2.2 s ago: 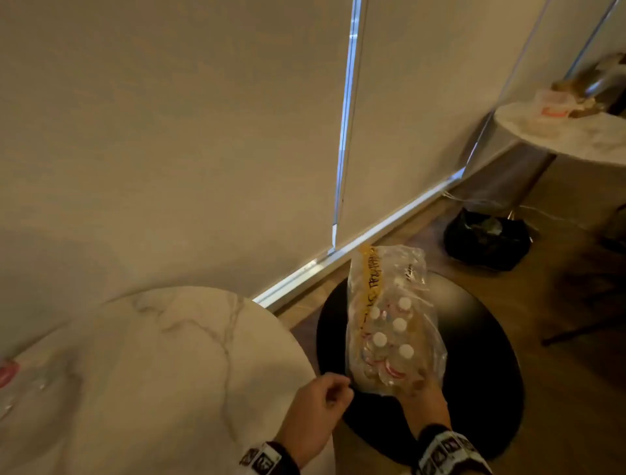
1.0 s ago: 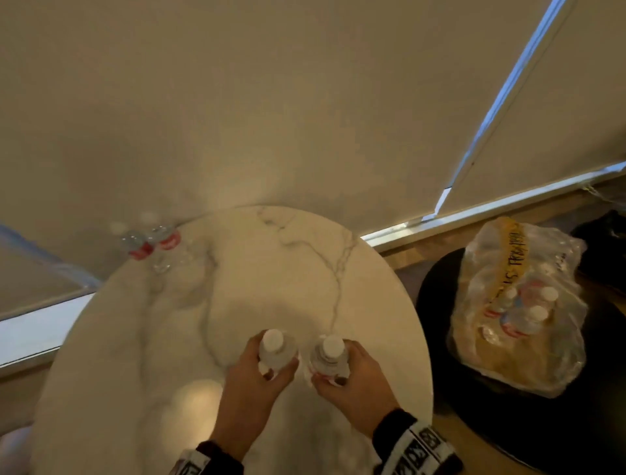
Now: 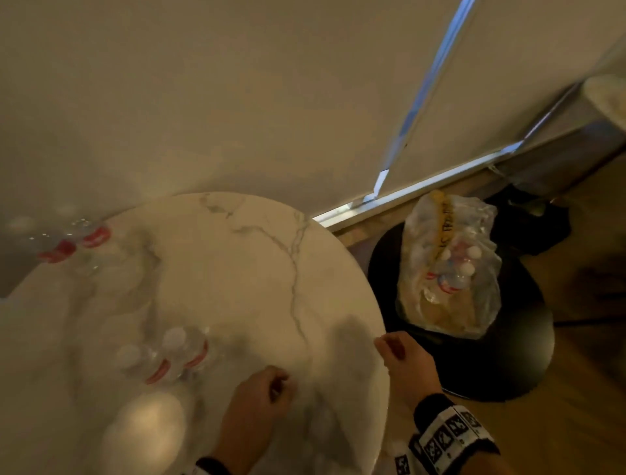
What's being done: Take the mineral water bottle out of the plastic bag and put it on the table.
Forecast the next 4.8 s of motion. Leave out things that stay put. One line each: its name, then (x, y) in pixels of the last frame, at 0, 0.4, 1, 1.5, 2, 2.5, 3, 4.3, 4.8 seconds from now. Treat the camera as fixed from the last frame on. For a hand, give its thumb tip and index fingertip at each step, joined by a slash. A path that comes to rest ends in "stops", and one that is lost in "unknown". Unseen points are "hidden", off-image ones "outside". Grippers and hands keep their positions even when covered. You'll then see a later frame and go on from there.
red-label water bottle: (439, 267) (439, 267) (452, 274) (335, 376) (144, 408) stops
red-label water bottle: (455, 279) (455, 279) (474, 287) (368, 349) (196, 386) stops
red-label water bottle: (454, 245) (454, 245) (454, 245) hidden hidden hidden hidden (335, 394) (137, 474)
red-label water bottle: (465, 260) (465, 260) (465, 260) (465, 260) (465, 260) (465, 260) (465, 260) (373, 387) (200, 437)
left hand: (296, 389)/(294, 387) (452, 291)/(451, 282) (468, 288)/(454, 262) (357, 392)/(337, 360) (168, 422)/(142, 395) (211, 460)/(197, 462) (465, 304)/(457, 304) (359, 405)/(333, 369) outside/(128, 460)
right hand: (377, 344)/(379, 348) (445, 289)/(460, 282) (464, 295)/(466, 276) (354, 375)/(355, 337) (180, 423)/(202, 382) (284, 397)/(293, 385) (464, 291)/(468, 291) (364, 420)/(366, 380) outside/(195, 436)

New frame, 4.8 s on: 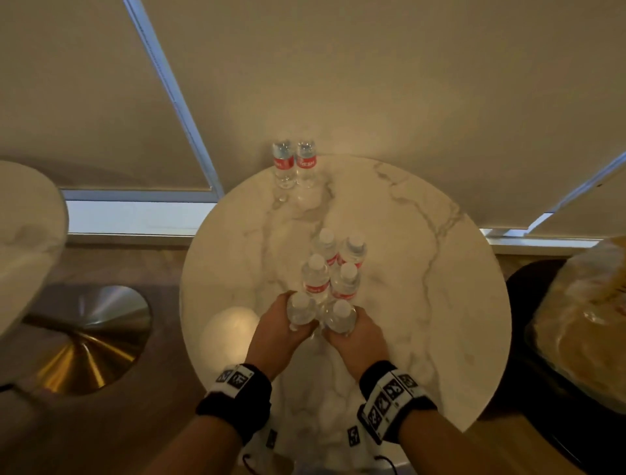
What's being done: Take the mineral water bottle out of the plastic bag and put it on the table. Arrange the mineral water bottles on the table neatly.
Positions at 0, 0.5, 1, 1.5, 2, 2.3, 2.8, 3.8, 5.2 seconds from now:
red-label water bottle: (328, 251) (328, 251) (328, 251) (328, 251) (328, 251) (328, 251) (328, 251) (328, 251) (328, 158)
red-label water bottle: (352, 255) (352, 255) (352, 255) (352, 255) (352, 255) (352, 255) (352, 255) (352, 255) (347, 161)
red-label water bottle: hidden hidden hidden hidden (501, 348) (502, 358) (326, 360) (321, 377) (321, 377)
red-label water bottle: hidden hidden hidden (510, 354) (553, 385) (557, 379) (377, 366) (359, 377) (359, 377)
left hand: (319, 323)/(303, 298) (347, 369)/(327, 373) outside outside/(624, 305) outside outside (400, 386)/(372, 345) (279, 245)/(277, 241) (335, 145)/(326, 134)
right hand: (322, 330)/(340, 312) (418, 354)/(421, 356) outside outside outside outside (412, 398)/(418, 360) (356, 243)/(362, 230) (348, 147)/(350, 134)

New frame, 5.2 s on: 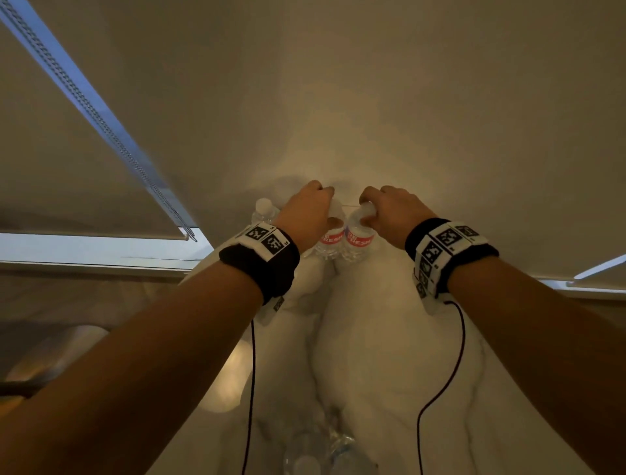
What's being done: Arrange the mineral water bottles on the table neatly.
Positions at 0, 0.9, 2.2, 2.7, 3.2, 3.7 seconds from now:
red-label water bottle: hidden (301, 461) (261, 266) stops
red-label water bottle: hidden (347, 466) (293, 267) stops
red-label water bottle: outside outside hidden outside (313, 409) (327, 260)
red-label water bottle: outside outside hidden outside (377, 375) (362, 256)
left hand: (342, 220)/(330, 200) (302, 464)/(308, 423) (251, 289)/(237, 252) outside (321, 407)/(323, 375) (330, 252)/(337, 233)
right hand: (361, 222)/(364, 201) outside/(346, 439) (310, 327)/(314, 294) outside (377, 359)/(388, 339) (359, 244)/(374, 237)

